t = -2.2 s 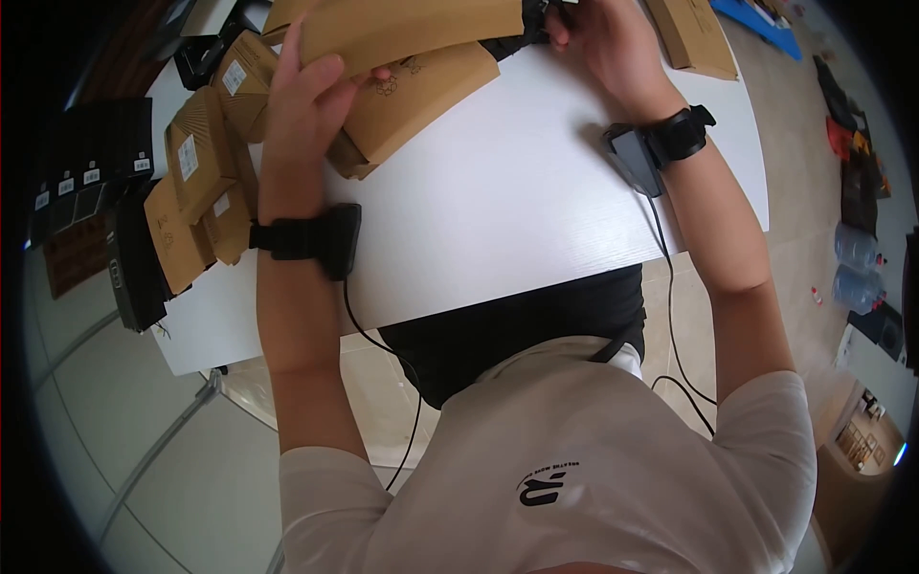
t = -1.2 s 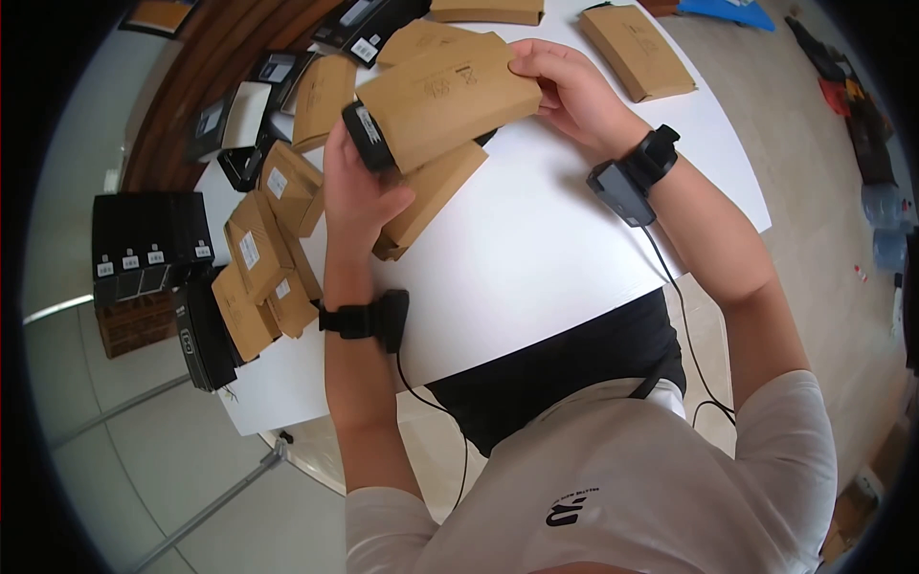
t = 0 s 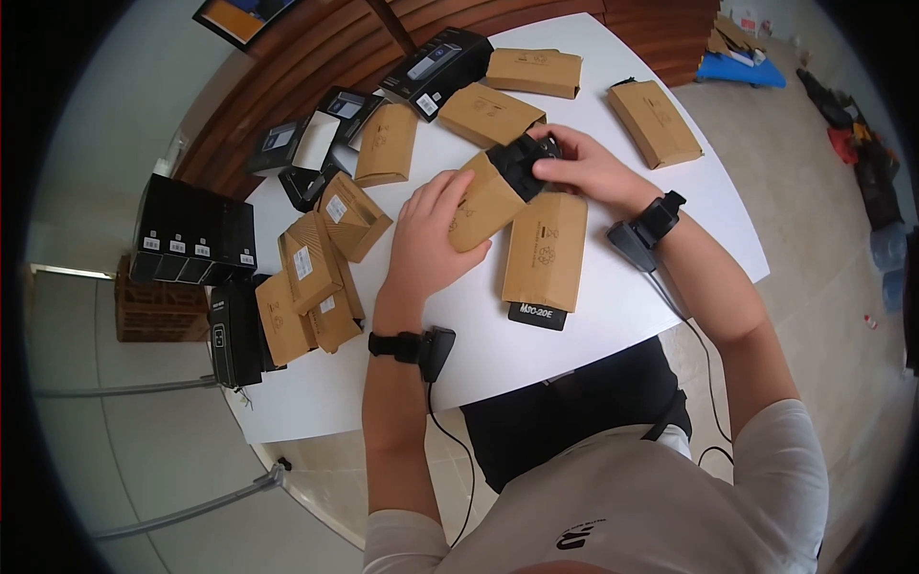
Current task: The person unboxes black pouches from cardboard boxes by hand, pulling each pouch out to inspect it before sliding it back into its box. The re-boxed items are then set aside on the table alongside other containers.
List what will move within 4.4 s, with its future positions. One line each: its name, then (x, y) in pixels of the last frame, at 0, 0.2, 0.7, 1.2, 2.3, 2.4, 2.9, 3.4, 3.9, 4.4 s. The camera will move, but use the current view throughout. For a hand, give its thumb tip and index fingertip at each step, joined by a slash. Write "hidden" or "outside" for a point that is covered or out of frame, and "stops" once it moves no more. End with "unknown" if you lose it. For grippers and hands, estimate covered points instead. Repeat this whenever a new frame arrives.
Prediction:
brown cardboard box: (481, 202) (480, 202) (475, 199) (478, 201) (470, 197) (470, 197) (466, 199) (427, 212) (385, 228) (385, 228)
brown cardboard box: (491, 115) (491, 115) (491, 115) (491, 115) (492, 117) (504, 115) (519, 119) (479, 186) stops
black drawstring pouch: (523, 164) (525, 162) (538, 136) (515, 164) (504, 179) (504, 180) (506, 182) hidden hidden hidden
left hand: (481, 240)/(469, 172) (482, 241)/(465, 173) (475, 234)/(457, 167) (482, 237)/(461, 168) (470, 227)/(454, 183) (470, 226)/(455, 183) (474, 223)/(432, 168) (479, 235)/(436, 168) stops
right hand: (535, 166)/(525, 150) (534, 164)/(524, 143) (582, 113)/(571, 105) (547, 146)/(532, 119) (544, 127)/(520, 129) (550, 121)/(532, 120) (568, 117)/(575, 108) (537, 157)/(529, 155) (522, 184)/(512, 166) (523, 194)/(510, 167)

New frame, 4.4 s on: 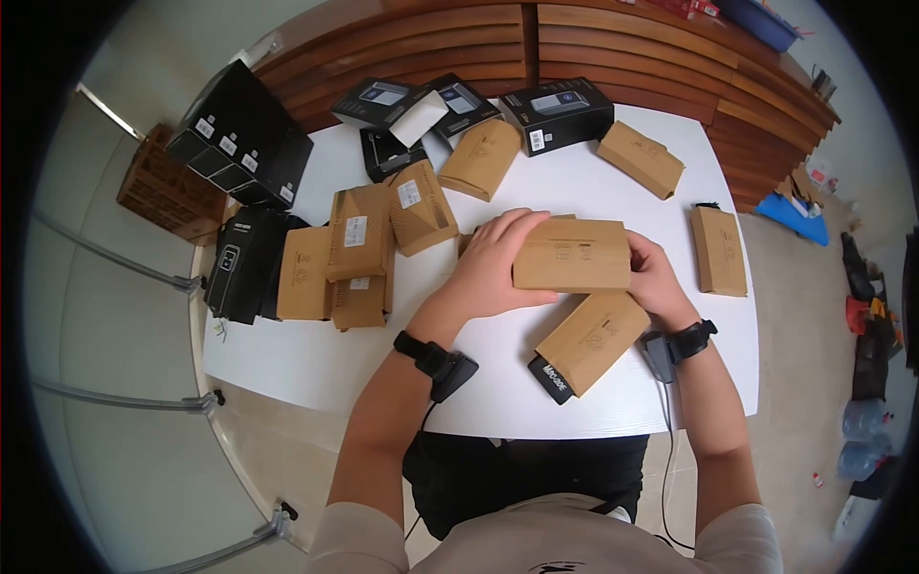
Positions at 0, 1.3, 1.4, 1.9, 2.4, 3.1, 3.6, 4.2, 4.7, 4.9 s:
brown cardboard box: (468, 244) (468, 244) (468, 244) (468, 244) (468, 244) (468, 244) (468, 244) (555, 251) stops
brown cardboard box: (572, 255) (573, 257) (574, 259) (567, 241) (555, 224) (571, 245) (594, 227) (596, 215) (609, 211) (609, 211)
black drawstring pouch: hidden hidden hidden hidden (593, 255) hidden hidden (598, 255) (607, 263) (615, 243)
black drawstring pouch: hidden hidden hidden (636, 235) (667, 207) (629, 241) (653, 234) (638, 234) (648, 226) (648, 226)
left hand: (548, 296)/(545, 214) (550, 298)/(548, 218) (548, 298)/(548, 219) (542, 281)/(534, 208) (538, 266)/(519, 201) (544, 287)/(543, 214) (541, 282)/(531, 196) (538, 283)/(544, 219) stops
right hand: (599, 271)/(595, 240) (598, 274)/(596, 245) (599, 275)/(597, 244) (647, 245)/(642, 216) (686, 215)/(680, 198) (632, 239)/(623, 205) (627, 236)/(631, 201) (645, 220)/(660, 199) (607, 260)/(605, 268) (637, 239)/(634, 244)

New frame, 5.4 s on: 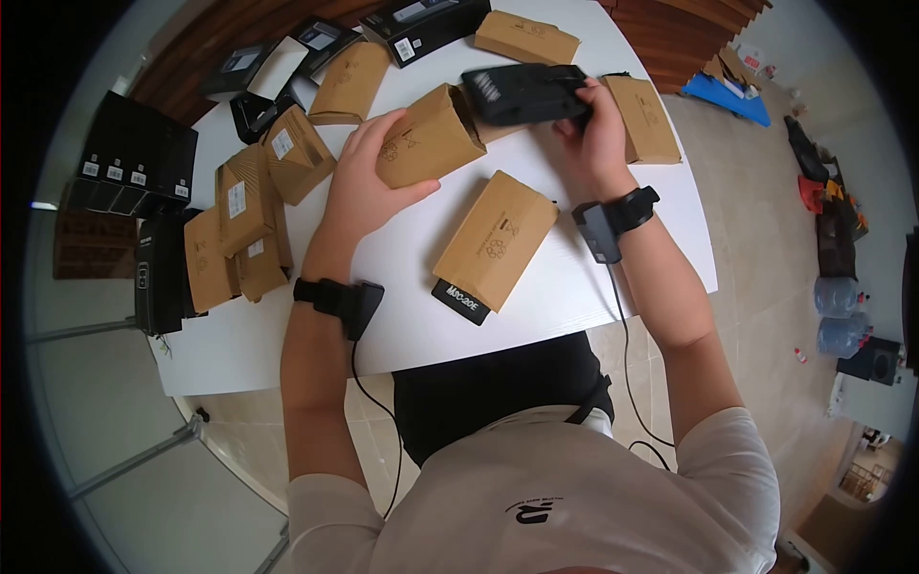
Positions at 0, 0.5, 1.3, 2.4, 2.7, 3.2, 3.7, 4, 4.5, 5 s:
brown cardboard box: (495, 240) (495, 240) (495, 240) (473, 138) (460, 140) (448, 144) (446, 144) (440, 135) (430, 124) (437, 130)
brown cardboard box: (429, 139) (430, 140) (442, 156) (444, 202) stops
black drawstring pouch: (459, 301) (459, 301) (459, 301) (395, 147) (390, 155) (380, 157) (377, 155) (517, 117) (542, 102) (523, 107)
black drawstring pouch: (526, 95) (510, 111) (494, 156) (503, 206) stops
left hand: (431, 184)/(408, 113) (430, 183)/(406, 113) (436, 197)/(429, 125) (440, 182)/(393, 97) (437, 187)/(400, 106) (427, 185)/(390, 103) (426, 184)/(401, 110) (419, 173)/(392, 108) (414, 169)/(380, 105) (416, 177)/(387, 106)
right hand: (582, 88)/(567, 76) (546, 98)/(536, 75) (506, 166)/(534, 182) (524, 108)/(525, 127) (524, 122)/(506, 125) (514, 141)/(488, 120) (501, 161)/(495, 155) (523, 128)/(517, 128) (594, 88)/(575, 95) (543, 96)/(533, 102)

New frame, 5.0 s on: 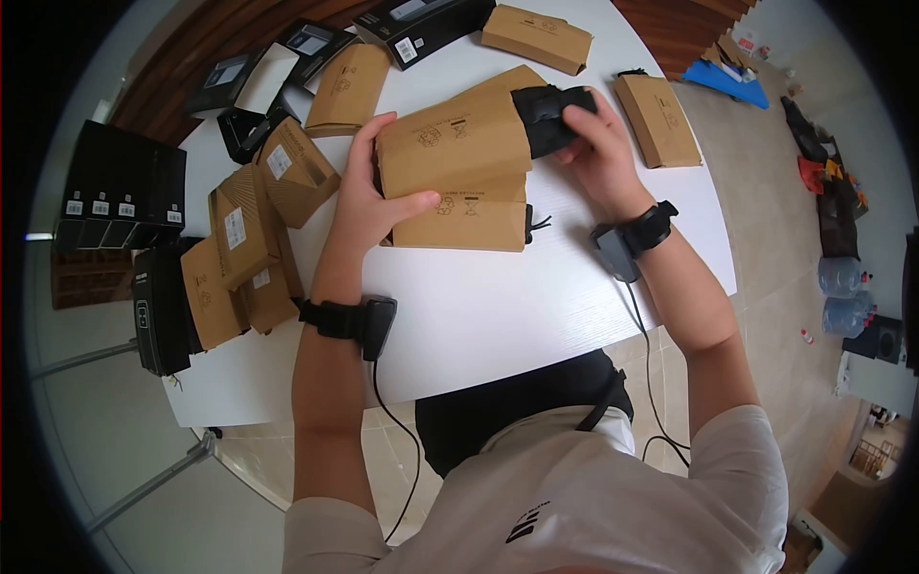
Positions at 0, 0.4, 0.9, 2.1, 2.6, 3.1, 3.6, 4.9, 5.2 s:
brown cardboard box: (454, 142) (461, 153) (453, 151) (431, 143) (453, 108) stops
brown cardboard box: (503, 82) (503, 82) (499, 97) (492, 95) (457, 153) (453, 148) (422, 134) (451, 154) (460, 159)
black drawstring pouch: (551, 118) (538, 130) (525, 126) hidden hidden hidden hidden (519, 97) (519, 97)
black drawstring pouch: (555, 98) (555, 98) (560, 117) (566, 128) (534, 148) (542, 138) (544, 115) (530, 135) (544, 129)
left hand: (435, 195)/(395, 116) (437, 201)/(407, 118) (437, 193)/(399, 117) (414, 161)/(373, 112) (444, 203)/(404, 114) (435, 193)/(400, 117) (401, 172)/(366, 116) (430, 194)/(396, 117) (438, 204)/(407, 121)
right hand: (570, 104)/(559, 110) (543, 125)/(527, 116) (552, 109)/(564, 102) (564, 106)/(559, 102) (528, 138)/(518, 130) (556, 103)/(551, 95) (567, 101)/(551, 103) (532, 132)/(536, 117) (527, 142)/(523, 148)

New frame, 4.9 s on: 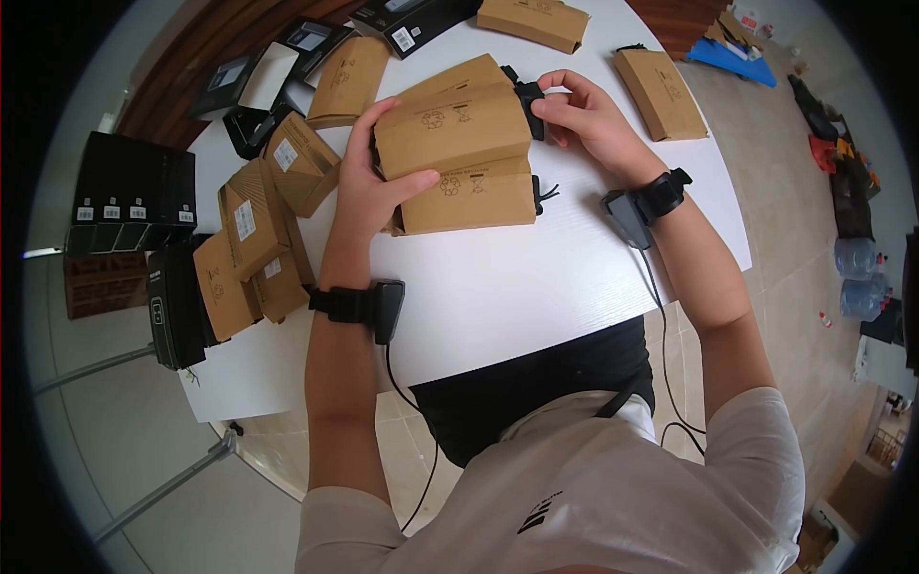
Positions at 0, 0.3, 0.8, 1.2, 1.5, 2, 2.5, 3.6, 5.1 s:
brown cardboard box: (468, 197) (468, 197) (468, 197) (472, 195) (474, 198) (475, 203) (475, 214) (474, 211) (456, 215)
brown cardboard box: (452, 132) (461, 136) (491, 125) (520, 66) (559, 41) (543, 54) (530, 59) (523, 52) (523, 52)
black drawstring pouch: (537, 195) (537, 195) (537, 195) (542, 206) (546, 208) (547, 215) (548, 198) (544, 200) (538, 161)
black drawstring pouch: (531, 110) (546, 104) (568, 95) (584, 89) (595, 85) (574, 98) hidden hidden hidden
left hand: (434, 174)/(396, 100) (443, 182)/(408, 104) (441, 187)/(404, 100) (450, 195)/(441, 154) (445, 219)/(444, 156) (440, 204)/(442, 163) (423, 165)/(432, 158) (456, 261)/(405, 175) (454, 276)/(397, 216)
right hand: (533, 106)/(537, 93) (529, 117)/(525, 124) (550, 94)/(547, 114) (588, 60)/(574, 70) (609, 55)/(597, 59) (582, 68)/(577, 86) (552, 88)/(578, 129) (568, 208)/(543, 179) (562, 156)/(551, 132)

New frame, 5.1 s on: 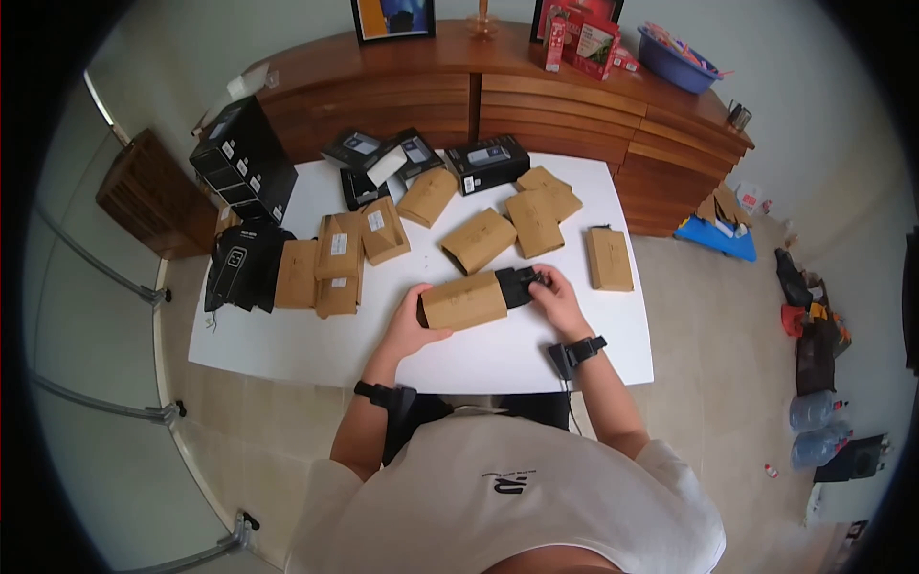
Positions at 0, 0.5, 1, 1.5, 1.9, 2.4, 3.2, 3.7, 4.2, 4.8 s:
brown cardboard box: (462, 301) (454, 292) (454, 295) (457, 297) (459, 302) (464, 301) (475, 315) stops
black drawstring pouch: (518, 286) (527, 258) (518, 267) (518, 267) (517, 271) (503, 281) (513, 303) stops
left hand: (449, 333)/(431, 288) (441, 327)/(422, 283) (446, 331)/(424, 284) (451, 331)/(424, 286) (450, 334)/(426, 290) (452, 335)/(428, 292) (434, 328)/(423, 283) (498, 258)/(475, 219) (474, 264)/(464, 227) (456, 261)/(465, 212)
right hand: (531, 285)/(529, 271) (554, 242)/(542, 234) (552, 249)/(543, 241) (551, 248)/(545, 239) (531, 255)/(527, 246) (506, 279)/(498, 271) (520, 261)/(516, 270) (529, 257)/(524, 267) (528, 256)/(524, 268) (528, 253)/(528, 240)

